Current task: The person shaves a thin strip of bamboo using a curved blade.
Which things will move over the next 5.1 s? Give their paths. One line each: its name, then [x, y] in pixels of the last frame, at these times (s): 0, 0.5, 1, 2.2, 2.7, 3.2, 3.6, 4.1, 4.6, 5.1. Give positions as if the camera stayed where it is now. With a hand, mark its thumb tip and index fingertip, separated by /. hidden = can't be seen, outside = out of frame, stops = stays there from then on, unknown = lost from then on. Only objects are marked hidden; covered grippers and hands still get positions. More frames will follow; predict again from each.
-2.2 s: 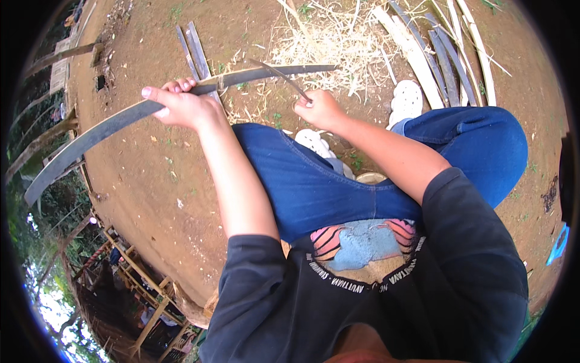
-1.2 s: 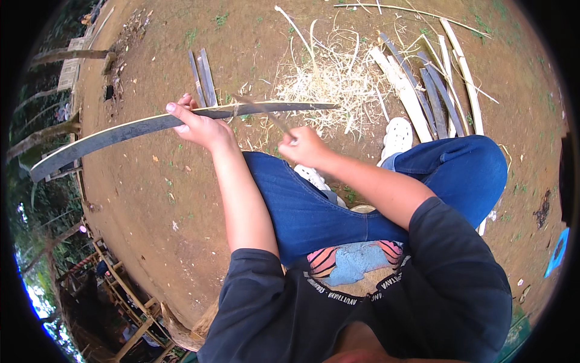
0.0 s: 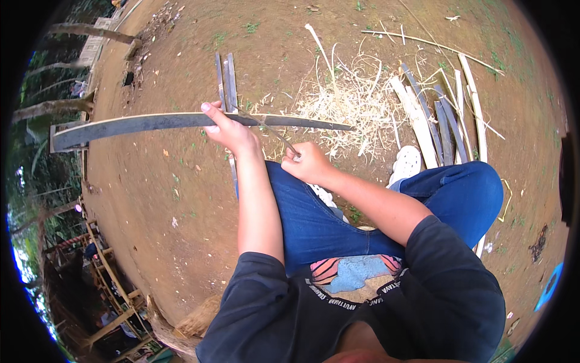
long dark-skinned bamboo strip: [239, 119] [248, 113] [250, 111] [245, 85] [249, 82] [250, 78] [254, 80] [254, 80] [249, 83] [257, 77]
curved sickle with wooden handle: [295, 152] [323, 143] [340, 141] [343, 134] [350, 137] [360, 146] [336, 139] [332, 130] [333, 137] [353, 144]
left hand: [204, 106]/[220, 105] [214, 98]/[228, 99] [217, 95]/[234, 102] [209, 64]/[224, 72] [213, 58]/[229, 67] [214, 54]/[229, 63] [216, 51]/[231, 60] [213, 51]/[227, 61] [210, 57]/[225, 65] [217, 49]/[231, 58]
right hand: [291, 160]/[301, 163] [316, 154]/[326, 158] [328, 148]/[336, 151] [334, 142]/[342, 146] [342, 146]/[348, 149] [350, 154]/[357, 157] [326, 147]/[332, 150] [320, 139]/[330, 145] [327, 146]/[335, 151] [343, 152]/[349, 157]

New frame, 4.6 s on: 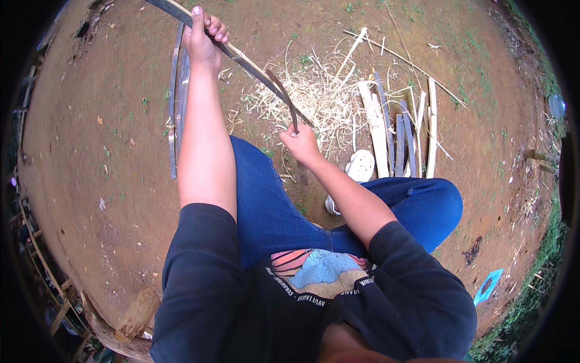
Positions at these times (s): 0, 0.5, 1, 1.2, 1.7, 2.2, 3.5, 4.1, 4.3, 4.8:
long dark-skinned bamboo strip: [229, 51] [243, 46] [243, 45] [243, 46] [242, 47] [254, 48] [247, 49] stops
curved sickle with wooden handle: [295, 130] [314, 140] [321, 144] [317, 140] [320, 142] [324, 147] [326, 150] [323, 150] [321, 146] [329, 150]
left hand: [196, 8]/[207, 23] [209, 0]/[220, 16] outside/[221, 11] outside/[219, 15] outside/[220, 15] outside/[228, 12] outside/[222, 16] outside/[222, 16] outside/[226, 12] outside/[224, 10]
right hand: [287, 138]/[296, 145] [302, 147]/[308, 153] [311, 148]/[317, 154] [303, 146]/[309, 152] [309, 149]/[314, 155] [314, 156]/[319, 161] [316, 154]/[319, 160] [314, 158]/[318, 165] [309, 151]/[313, 158] [315, 153]/[317, 160]

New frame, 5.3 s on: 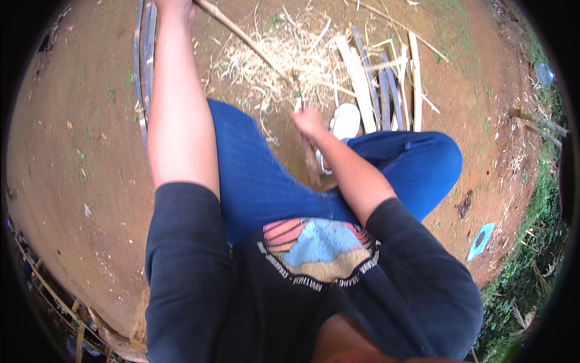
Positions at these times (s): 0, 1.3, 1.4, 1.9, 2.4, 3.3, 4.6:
long dark-skinned bamboo strip: [210, 9] [214, 12] [212, 12] [216, 14] [219, 18] [235, 23] [195, 23]
curved sickle with wooden handle: [302, 107] [310, 110] [302, 107] [312, 108] [302, 114] [307, 108] [323, 99]
right hand: [294, 117]/[297, 124] [297, 114]/[299, 120] [291, 113]/[293, 121] [298, 107]/[300, 114] [293, 121]/[297, 130] [296, 112]/[298, 117] [314, 95]/[316, 107]

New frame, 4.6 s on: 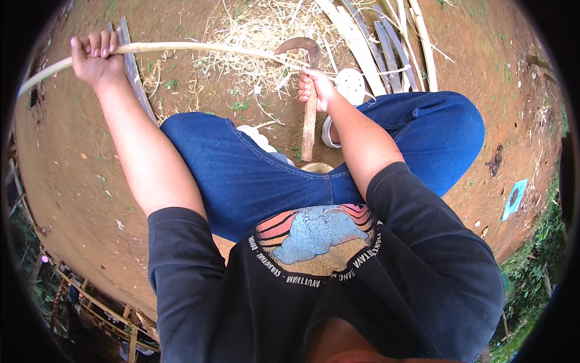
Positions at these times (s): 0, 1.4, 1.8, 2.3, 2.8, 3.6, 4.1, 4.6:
long dark-skinned bamboo strip: [143, 46] [148, 23] [157, 22] [159, 25] [166, 29] [164, 26] hidden hidden
curved sickle with wooden handle: [313, 70] [291, 72] [287, 81] [282, 68] [290, 71] [256, 59] [287, 41] [311, 62]
left hand: [75, 39]/[87, 53] outside/[94, 10] stops
right hand: [303, 68]/[308, 80] [284, 74]/[288, 87] [277, 85]/[282, 93] [276, 73]/[280, 85] [282, 72]/[283, 85] [253, 65]/[256, 73] [281, 49]/[283, 58] [300, 65]/[298, 74]

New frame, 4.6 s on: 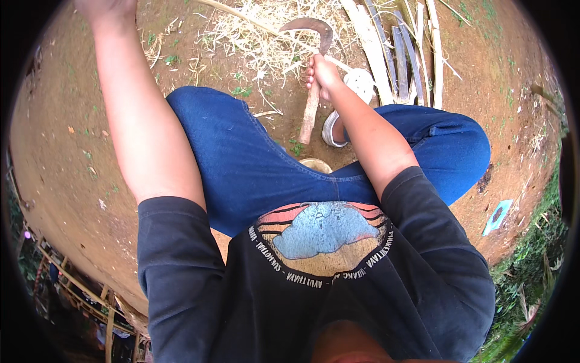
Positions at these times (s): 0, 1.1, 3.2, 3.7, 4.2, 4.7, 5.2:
long dark-skinned bamboo strip: hidden outside hidden hidden [272, 5] outside outside
curved sickle with wooden handle: [321, 54] [309, 56] [313, 54] [319, 54] [309, 59] [307, 55] [298, 37]
right hand: [309, 56]/[306, 65] [300, 57]/[292, 69] [307, 57]/[305, 65] [310, 55]/[306, 66] [310, 59]/[303, 69] [301, 55]/[296, 68] [297, 37]/[289, 50]

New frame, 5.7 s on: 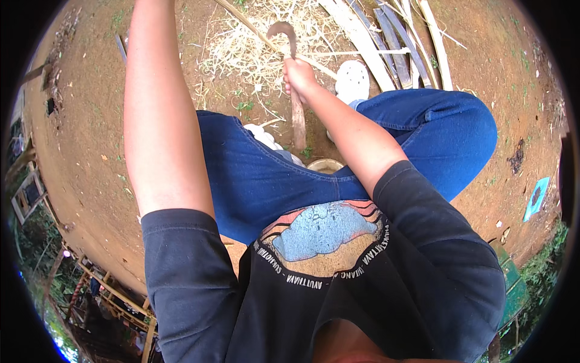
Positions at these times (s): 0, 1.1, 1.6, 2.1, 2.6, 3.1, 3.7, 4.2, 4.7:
long dark-skinned bamboo strip: [224, 4] outside outside [160, 16] [100, 51] [34, 154] [36, 143] [32, 128] [32, 135]
curved sickle with wooden handle: [293, 57] [258, 57] [283, 70] [310, 66] [312, 32] [285, 37] [280, 10] [286, 11] [223, 62]
right hand: [283, 62]/[283, 76] [258, 61]/[257, 72] [279, 73]/[279, 83] [301, 68]/[300, 77] [302, 34]/[301, 47] [270, 56]/[285, 54] [258, 23]/[277, 38] [270, 16]/[283, 23] [222, 52]/[238, 51]

